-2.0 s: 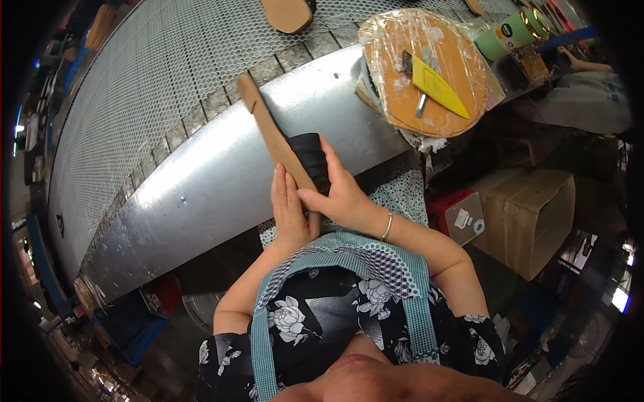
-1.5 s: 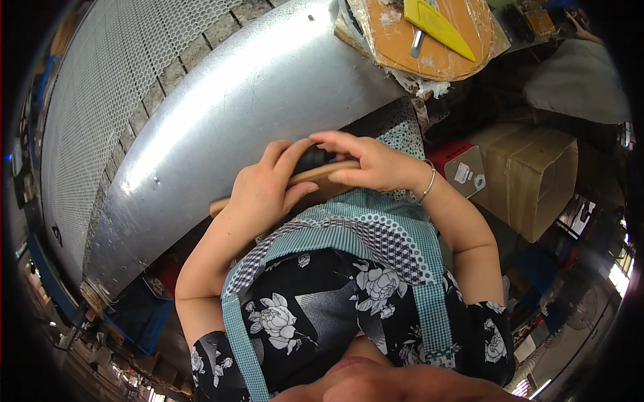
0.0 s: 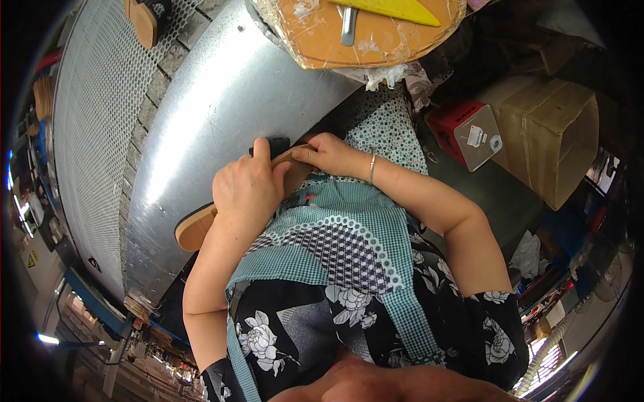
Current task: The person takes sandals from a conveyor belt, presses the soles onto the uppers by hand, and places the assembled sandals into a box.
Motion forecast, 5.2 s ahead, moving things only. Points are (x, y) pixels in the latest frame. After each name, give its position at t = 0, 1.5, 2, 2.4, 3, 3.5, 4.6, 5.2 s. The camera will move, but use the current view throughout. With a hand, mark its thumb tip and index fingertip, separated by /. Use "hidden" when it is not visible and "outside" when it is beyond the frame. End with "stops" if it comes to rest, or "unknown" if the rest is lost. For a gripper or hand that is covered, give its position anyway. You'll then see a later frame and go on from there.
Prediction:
black slide sandal with tan sole: (270, 166) (271, 163) (263, 189) (263, 207) (231, 170) (241, 152) (254, 137) (251, 156)
left hand: (280, 167)/(260, 160) (270, 163)/(253, 149) (281, 197)/(246, 164) (276, 215)/(238, 172) (191, 182)/(195, 164) (220, 187)/(212, 156) (194, 126)/(203, 119) (178, 146)/(204, 125)
right hand: (291, 155)/(302, 161) (286, 162)/(283, 156) (306, 189)/(309, 172) (302, 214)/(304, 194) (238, 158)/(225, 90) (228, 167)/(219, 80) (254, 130)/(247, 79) (260, 176)/(237, 118)

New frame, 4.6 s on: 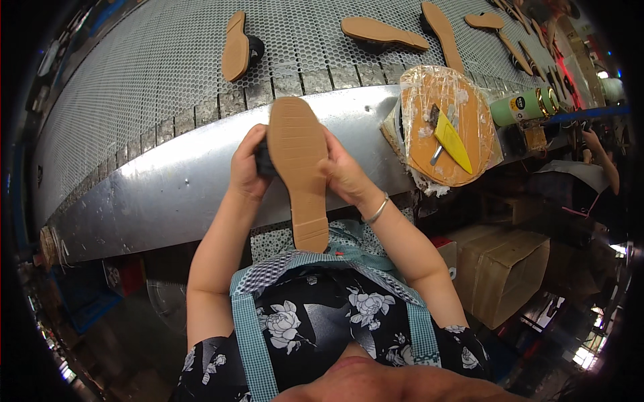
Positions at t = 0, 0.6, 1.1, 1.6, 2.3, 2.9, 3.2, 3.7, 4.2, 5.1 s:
black slide sandal with tan sole: (299, 169) (291, 181) (308, 181) (320, 183) (366, 208) (364, 206) (365, 204) (340, 162) (346, 155) (372, 165)
left hand: (261, 128)/(272, 129) (234, 132)/(266, 135) (242, 131)/(278, 152) (256, 129)/(291, 152) (355, 217)/(346, 203) (348, 205)/(341, 185) (348, 174)/(342, 173) (356, 85)/(354, 104) (361, 86)/(358, 103) (376, 95)/(366, 111)
right hand: (315, 161)/(313, 127) (295, 198)/(307, 146) (313, 205)/(324, 151) (326, 207)/(336, 156) (369, 219)/(376, 195) (370, 216)/(368, 183) (364, 223)/(365, 178) (355, 129)/(352, 118) (356, 131)/(363, 135) (363, 167)/(381, 129)

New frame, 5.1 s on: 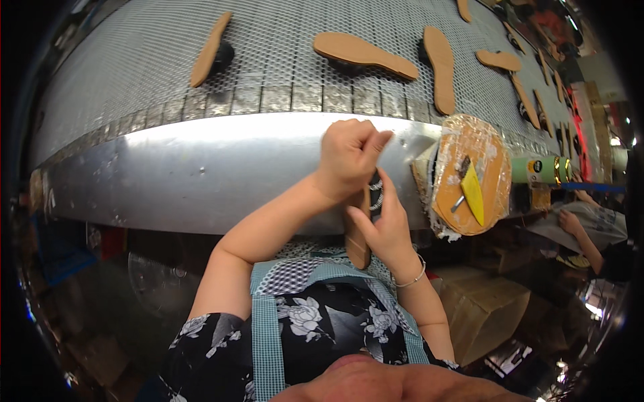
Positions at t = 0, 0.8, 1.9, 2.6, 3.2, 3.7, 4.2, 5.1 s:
black slide sandal with tan sole: (362, 211) (389, 259) (353, 260) (420, 266) hidden hidden hidden hidden
black slide sandal with tan sole: (212, 51) (212, 51) (212, 51) (165, 20) (162, 13) (292, 159) (307, 191) (297, 197)
left hand: (385, 133)/(369, 149) (391, 238)/(388, 226) (364, 237)/(359, 225) (157, 36)/(135, 32) (144, 40)/(139, 37) (206, 138)/(221, 130) (227, 121)/(258, 172) (222, 119)/(243, 174)
right hand: (352, 210)/(380, 171) (399, 237)/(381, 244) (364, 238)/(367, 248) (431, 265)/(422, 260) (456, 264)/(446, 264) (370, 253)/(391, 226) (349, 221)/(354, 203) (320, 245)/(330, 227)

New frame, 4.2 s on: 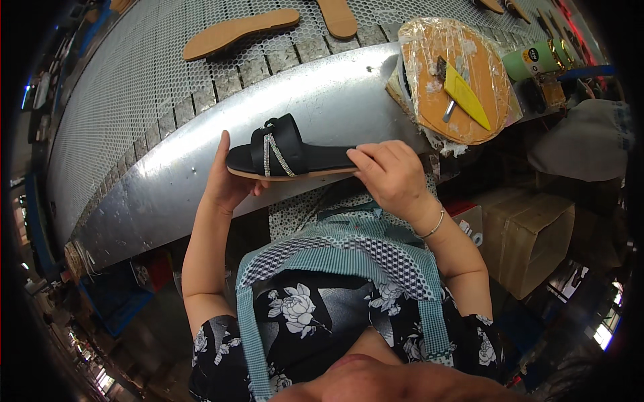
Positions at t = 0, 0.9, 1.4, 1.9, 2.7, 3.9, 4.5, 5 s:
black slide sandal with tan sole: (292, 157) (291, 164) (291, 166) (320, 177) (340, 159) (347, 188) hidden hidden
black slide sandal with tan sole: (240, 33) (240, 33) (240, 33) (240, 33) (240, 33) (240, 33) (240, 33) (210, 75)
left hand: (218, 131)/(264, 160) (214, 131)/(254, 168) (215, 132)/(252, 171) (256, 133)/(268, 125) (283, 112)/(281, 105) (277, 118)/(286, 111) (212, 75)/(231, 79) (202, 70)/(217, 79)
right hand: (361, 171)/(357, 152) (344, 204)/(345, 183) (338, 206)/(343, 185) (356, 197)/(350, 190) (358, 174)/(332, 197) (412, 224)/(377, 205) (575, 238)/(579, 231) (566, 219)/(563, 213)

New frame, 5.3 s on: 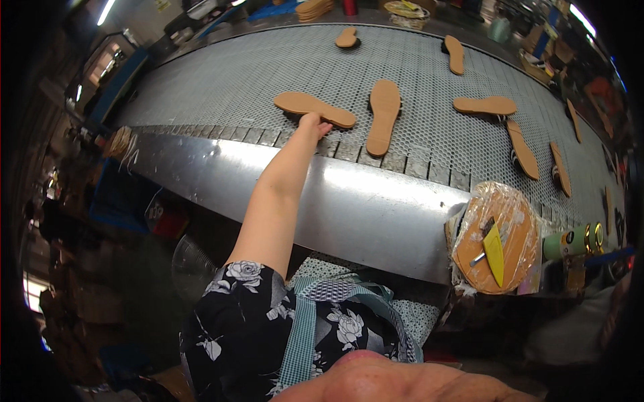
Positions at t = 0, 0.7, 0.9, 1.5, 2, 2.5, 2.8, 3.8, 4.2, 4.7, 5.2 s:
black slide sandal with tan sole: (314, 109) (413, 177) (402, 196) (405, 209) (395, 259) (385, 256) (382, 254) (400, 254) (399, 245) (397, 352) (385, 366)
left hand: (323, 108)/(319, 111) (366, 196)/(377, 187) (374, 215)/(386, 206) (381, 232)/(393, 227) (352, 228)/(356, 229) (373, 247)/(364, 236) (374, 244)/(363, 234) (392, 245)/(381, 235) (389, 238)/(377, 228) (388, 336)/(374, 328) (377, 350)/(366, 343)
right hand: outside/(492, 394) (405, 262)/(418, 242) (394, 247)/(409, 226) (388, 254)/(401, 235) (406, 279)/(414, 273) (384, 262)/(393, 273) (381, 259)/(385, 273) (390, 255)/(389, 270) (391, 248)/(390, 264) (394, 336)/(391, 340) (383, 349)/(383, 350)

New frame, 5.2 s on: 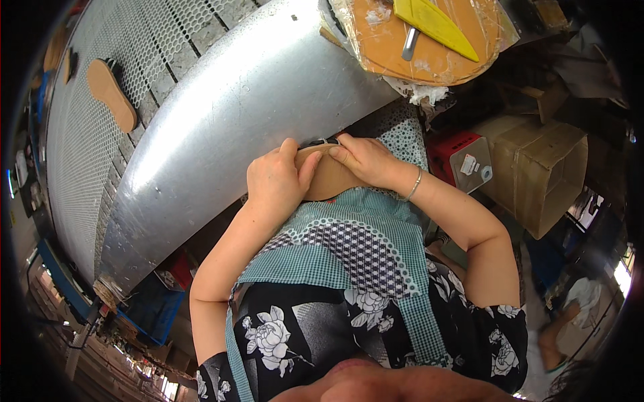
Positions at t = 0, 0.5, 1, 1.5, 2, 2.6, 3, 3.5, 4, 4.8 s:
black slide sandal with tan sole: (325, 170) (335, 154) (380, 170) (359, 168) (348, 150) (367, 133) (376, 138) (373, 109) (370, 106) (495, 161)
black slide sandal with tan sole: (112, 94) (112, 94) (112, 94) (112, 94) (112, 94) (112, 94) (112, 94) (112, 94) (112, 94) (86, 120)
left hand: (316, 157)/(296, 158) (329, 139)/(307, 144) (338, 170)/(342, 118) (307, 114)/(317, 97) (297, 106)/(279, 94) (338, 117)/(333, 114) (356, 112)/(338, 124) (382, 115)/(360, 77) (371, 110)/(354, 77) (122, 104)/(110, 111)
right hand: (331, 151)/(344, 152) (338, 136)/(352, 142) (368, 144)/(364, 175) (344, 142)/(345, 176) (350, 120)/(345, 151) (366, 103)/(353, 131) (378, 114)/(365, 122) (377, 114)/(382, 117) (370, 114)/(378, 116) (503, 165)/(494, 154)

